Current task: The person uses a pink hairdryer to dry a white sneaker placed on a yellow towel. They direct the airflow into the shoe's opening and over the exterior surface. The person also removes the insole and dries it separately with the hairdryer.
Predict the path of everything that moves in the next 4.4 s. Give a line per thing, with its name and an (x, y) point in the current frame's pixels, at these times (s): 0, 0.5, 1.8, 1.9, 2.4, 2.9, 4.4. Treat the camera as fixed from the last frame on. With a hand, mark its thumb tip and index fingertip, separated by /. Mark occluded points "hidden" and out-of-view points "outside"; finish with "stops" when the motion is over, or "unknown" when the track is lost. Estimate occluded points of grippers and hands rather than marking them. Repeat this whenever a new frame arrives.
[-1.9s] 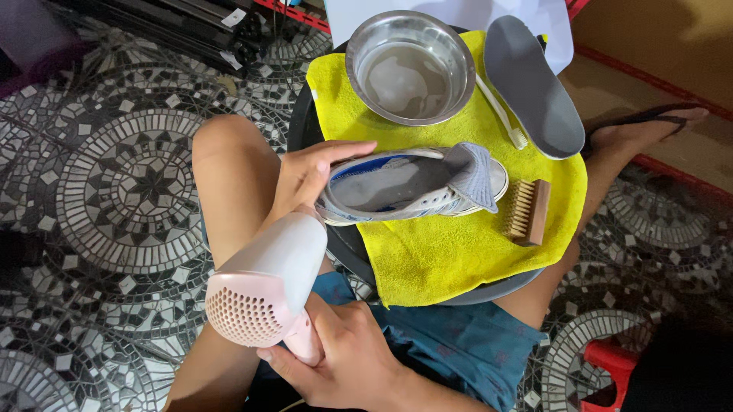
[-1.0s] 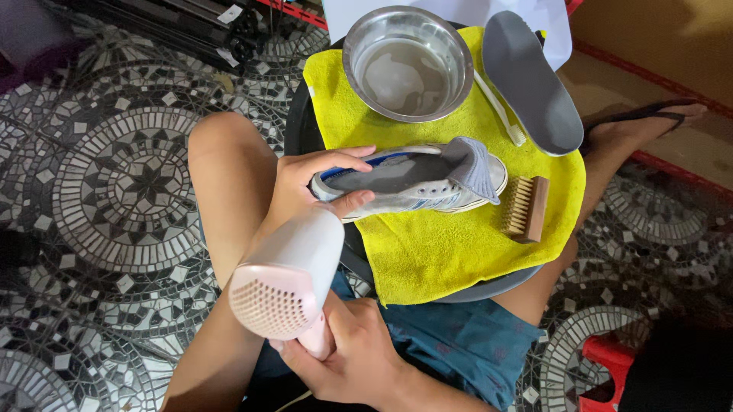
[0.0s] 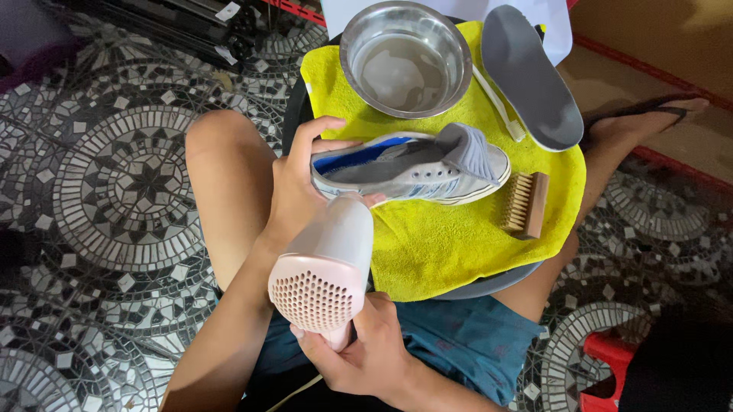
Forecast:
pink and white hairdryer: (325, 272) (352, 250) (403, 235) (407, 231) (403, 215) (402, 213) (361, 183)
left hand: (383, 203)/(343, 126) (379, 196)/(350, 142) (304, 157)/(303, 159) (282, 153)/(308, 141) (315, 157)/(362, 148) (323, 158)/(362, 149) (355, 254)/(355, 243)
right hand: (301, 329)/(317, 310) (311, 308)/(334, 316) (341, 296)/(346, 296) (343, 294)/(349, 293) (347, 273)/(354, 271) (347, 269)/(355, 273) (326, 293)/(348, 216)

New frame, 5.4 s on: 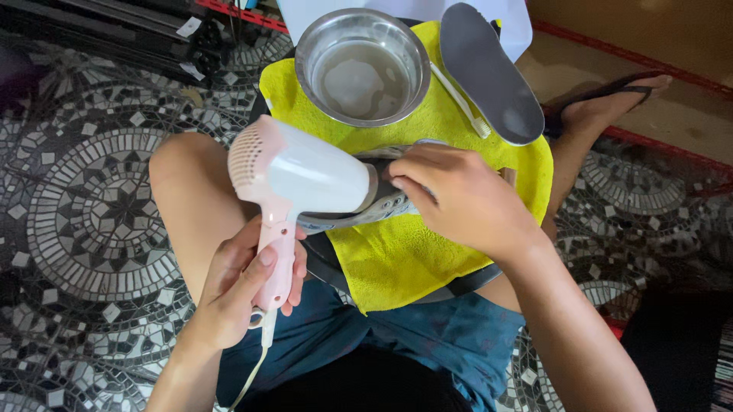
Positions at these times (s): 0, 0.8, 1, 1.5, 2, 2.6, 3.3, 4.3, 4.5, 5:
pink and white hairdryer: (286, 183) (273, 176) (264, 172) (261, 168) (257, 163) (252, 161) (255, 154) (257, 190) (295, 234) (420, 278)
white sneaker with blue lining: (380, 187) (376, 186) (372, 185) (359, 166) (350, 157) (341, 161) stops
gray insole: (489, 74) (489, 74) (489, 74) (489, 74) (489, 74) (489, 74) (489, 68) (385, 235) (380, 240) (380, 240)
left hand: (273, 250)/(305, 239) (261, 254)/(289, 232) (255, 251)/(283, 229) (254, 245)/(280, 225) (251, 241)/(275, 219) (246, 233)/(272, 215) (248, 228)/(272, 213) (248, 276)/(276, 248) (295, 310)/(302, 280) (359, 354)/(372, 318)
right hand: (399, 179)/(396, 182) (382, 203)/(390, 206) (394, 185)/(397, 206) (387, 164)/(381, 193) (362, 156)/(354, 182) (458, 110)/(488, 74) (492, 112)/(527, 75) (433, 260)/(411, 225) (401, 296)/(399, 283) (371, 323)/(354, 316)

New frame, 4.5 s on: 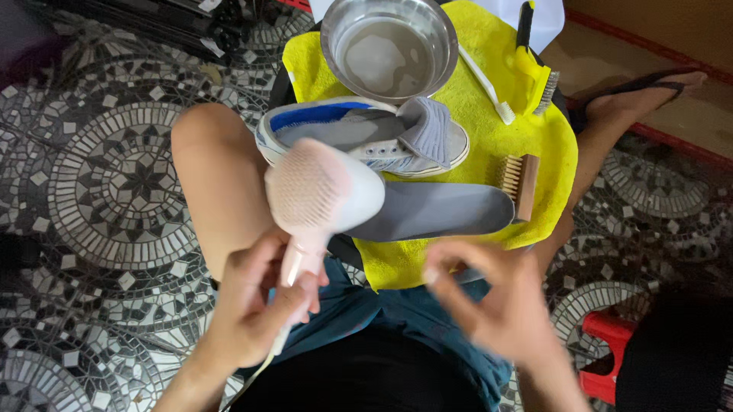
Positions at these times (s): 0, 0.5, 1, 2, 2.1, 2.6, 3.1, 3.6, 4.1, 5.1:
pink and white hairdryer: (318, 204) (440, 256) (403, 231) (418, 223) (396, 226) (421, 234) (423, 234) (411, 222) (378, 226) (367, 218)
gray insole: (415, 211) (415, 211) (403, 206) (400, 216) (404, 215) (376, 206) (378, 206) (378, 207) (396, 205) (406, 202)
left hand: (316, 277)/(322, 250) (376, 325)/(390, 292) (338, 199)/(313, 189) (324, 196)/(322, 193) (324, 197)/(322, 194) (303, 192)/(310, 189) (361, 251)/(369, 219) (360, 252)/(348, 236) (323, 209)/(328, 196) (303, 197)/(318, 193)
right hand: (421, 272)/(418, 259) (389, 296)/(371, 290) (364, 283)/(368, 296) (374, 276)/(385, 283) (356, 286)/(367, 288) (370, 287)/(387, 294) (370, 287)/(386, 290) (361, 283)/(382, 282) (339, 292)/(362, 293) (330, 278)/(352, 281)

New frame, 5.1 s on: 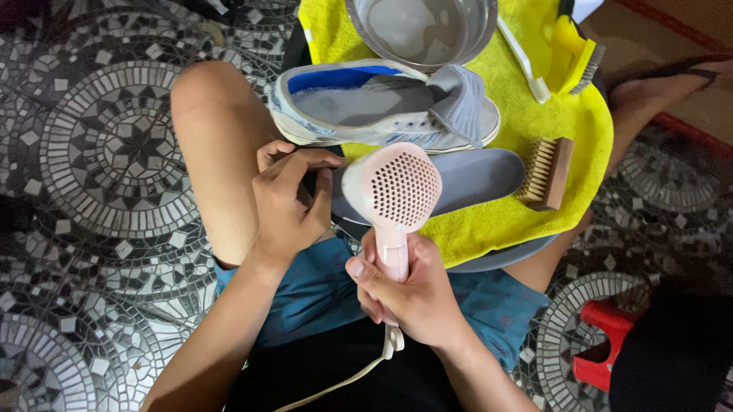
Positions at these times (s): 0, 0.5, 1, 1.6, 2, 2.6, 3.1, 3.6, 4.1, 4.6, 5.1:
pink and white hairdryer: (393, 198) (504, 192) (471, 203) (499, 200) (474, 205) (453, 208) (491, 199) (482, 199) (422, 216) (462, 209) (410, 196)
gray insole: (435, 183) (418, 188) (411, 191) (402, 193) (395, 207) (396, 208) (398, 207) (400, 207) (415, 205) stops
left hand: (320, 171)/(336, 167) (338, 174)/(345, 173) (321, 193)/(341, 177) (328, 203)/(343, 208) (318, 208)/(329, 213) (321, 207)/(333, 212) (319, 207)/(332, 212) (323, 208)/(334, 214) (330, 207)/(346, 214) (321, 198)/(346, 208) (309, 196)/(337, 176)
right hand: (349, 262)/(373, 266) (441, 244)/(458, 250) (416, 260)/(436, 264) (434, 249)/(451, 255) (417, 261)/(436, 265) (403, 267)/(424, 269) (428, 250)/(445, 252) (416, 249)/(435, 252) (374, 276)/(397, 283) (397, 258)/(415, 261) (359, 260)/(380, 261)

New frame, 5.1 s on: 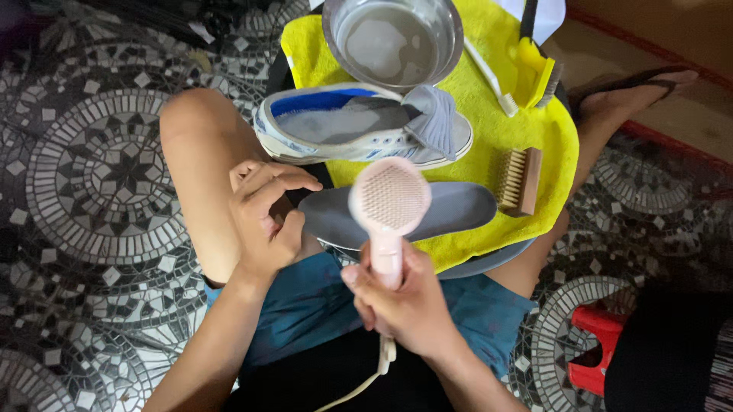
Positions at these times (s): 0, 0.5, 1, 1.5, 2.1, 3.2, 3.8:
pink and white hairdryer: (389, 207) (368, 218) (361, 217) (426, 202) (499, 231) (461, 225) (324, 220)
gray insole: (397, 213) (414, 212) (407, 212) (391, 213) (416, 210) (392, 214) (391, 213)
left hand: (294, 211)/(320, 191) (334, 204)/(343, 198) (341, 226)/(338, 206) (341, 221)/(364, 206) (382, 241)/(426, 213) (347, 216)/(350, 174) (334, 241)/(320, 188)
right hand: (344, 270)/(365, 270) (327, 285)/(349, 285) (325, 288)/(348, 285) (378, 260)/(397, 258) (440, 276)/(454, 279) (408, 279)/(425, 280) (303, 289)/(330, 288)

